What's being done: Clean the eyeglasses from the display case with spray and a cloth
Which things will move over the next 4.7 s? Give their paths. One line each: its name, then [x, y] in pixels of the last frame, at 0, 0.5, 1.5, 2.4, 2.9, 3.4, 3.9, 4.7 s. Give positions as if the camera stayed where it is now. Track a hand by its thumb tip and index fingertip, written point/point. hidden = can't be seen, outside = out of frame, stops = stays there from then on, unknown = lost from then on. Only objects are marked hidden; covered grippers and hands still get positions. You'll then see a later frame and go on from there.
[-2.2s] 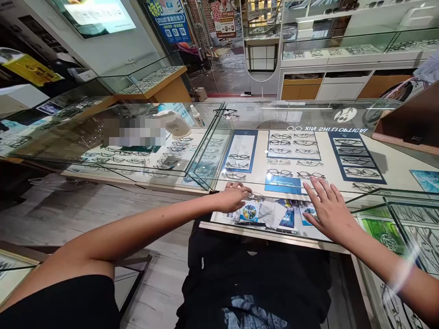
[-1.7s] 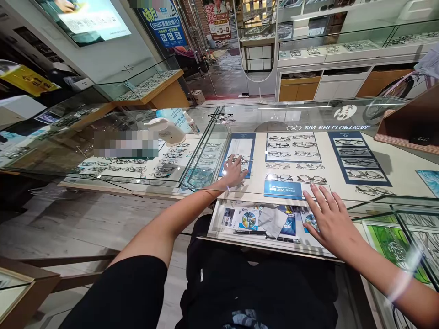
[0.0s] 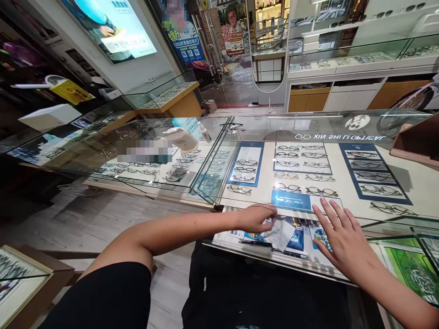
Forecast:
dark thin-rimmed eyeglasses: [232, 127] [232, 127] [227, 130] [258, 235] [250, 190] [247, 160] [247, 154] [247, 156]
left hand: [271, 226]/[272, 226] [241, 147]/[238, 151] [236, 139]/[235, 134] [254, 247]/[254, 242] [258, 205]/[259, 195] [256, 170]/[252, 159] [255, 156]/[251, 156] [267, 180]/[268, 180]

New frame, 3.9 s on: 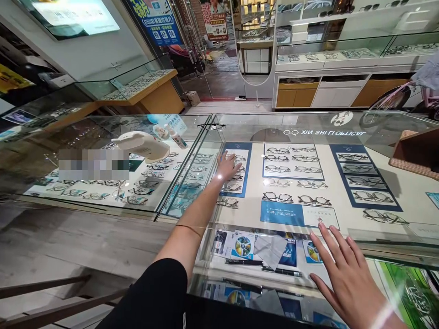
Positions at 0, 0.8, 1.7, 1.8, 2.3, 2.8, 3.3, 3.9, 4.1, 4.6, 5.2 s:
black-framed eyeglasses: [212, 126] [212, 126] [212, 126] [212, 126] [212, 124] [217, 131] outside [245, 201] [238, 172] [235, 153] [235, 152]
left hand: [242, 162]/[238, 161] [257, 192]/[257, 192] [212, 136]/[212, 132] [214, 134]/[213, 132] [218, 130]/[217, 131] [220, 150]/[221, 134] outside [252, 211]/[250, 195] [248, 185]/[245, 170] [244, 159]/[238, 150] [244, 155]/[241, 155]

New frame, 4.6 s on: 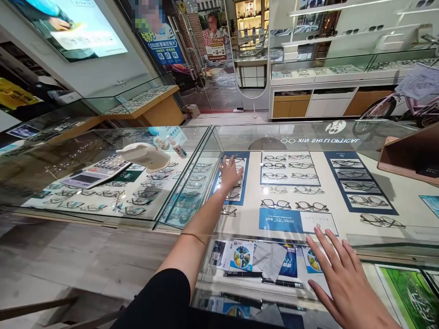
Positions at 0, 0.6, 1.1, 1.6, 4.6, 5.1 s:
glass-fronted drawer with papers and red and blue cards: hidden hidden hidden hidden [122, 288] [117, 299]
left hand: [242, 167]/[236, 159] [241, 164]/[239, 164] [243, 163]/[238, 161] [267, 236]/[266, 234] outside outside
right hand: [314, 271]/[306, 241] [313, 268]/[306, 238] [313, 269]/[306, 239] [315, 268]/[308, 240] [297, 243]/[286, 221] [300, 246]/[287, 221]

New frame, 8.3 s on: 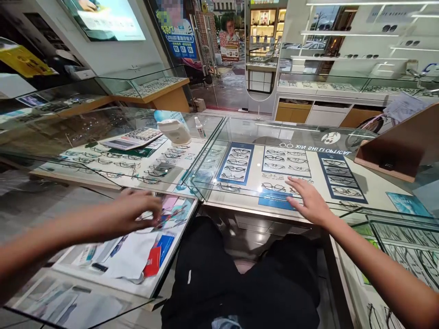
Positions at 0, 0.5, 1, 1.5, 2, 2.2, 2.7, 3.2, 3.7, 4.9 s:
light metal-framed eyeglasses: [156, 222] [273, 158] [316, 165] [326, 168] [327, 168] [326, 169] [320, 167] [319, 168] [315, 168] [315, 168]
left hand: [162, 225]/[153, 229] [269, 161]/[262, 156] [307, 162]/[303, 165] [318, 166]/[314, 169] [321, 169]/[314, 170] [321, 171]/[317, 168] [316, 160]/[314, 164] [317, 159]/[315, 164] [268, 235]/[273, 238] [198, 172]/[203, 169]
right hand: [289, 199]/[286, 183] [317, 176]/[315, 173] [340, 168]/[334, 172] [336, 168]/[330, 172] [336, 168]/[330, 172] [330, 170]/[325, 170] [316, 175]/[310, 169] [318, 175]/[309, 172] [312, 182]/[306, 177] [294, 200]/[292, 184]

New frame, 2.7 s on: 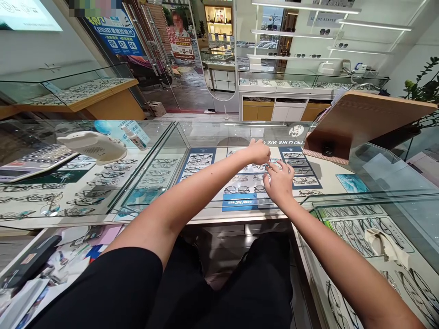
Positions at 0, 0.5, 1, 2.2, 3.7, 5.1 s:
thin wire eyeglasses with blue tag: hidden hidden hidden [139, 180] [70, 256] [263, 152]
left hand: [266, 159]/[266, 163] [265, 158]/[266, 163] [201, 262]/[206, 264] [144, 191]/[152, 186] [59, 255]/[66, 252] [267, 151]/[265, 149]
right hand: [266, 174]/[262, 169] [268, 174]/[261, 172] [261, 183]/[256, 179] [250, 203]/[246, 188] [241, 198]/[241, 188] [239, 197]/[240, 191]

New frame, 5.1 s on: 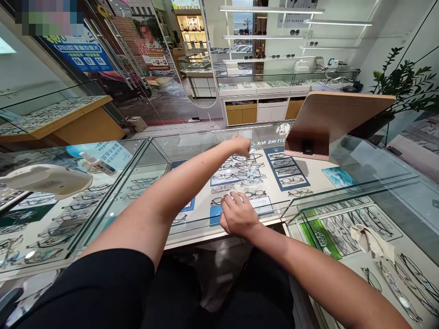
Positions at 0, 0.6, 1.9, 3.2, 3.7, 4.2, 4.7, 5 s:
reddish thin-framed eyeglasses with tag: hidden hidden hidden hidden [78, 235] outside [204, 142] [233, 137]
left hand: [248, 157]/[246, 156] [248, 161]/[246, 158] [99, 240]/[103, 240] unknown
right hand: [222, 214]/[222, 207] [222, 213]/[222, 206] [232, 214]/[223, 202] [230, 217]/[218, 202] [228, 216]/[222, 203] [226, 216]/[223, 204] [222, 215]/[223, 204] [221, 215]/[223, 204]

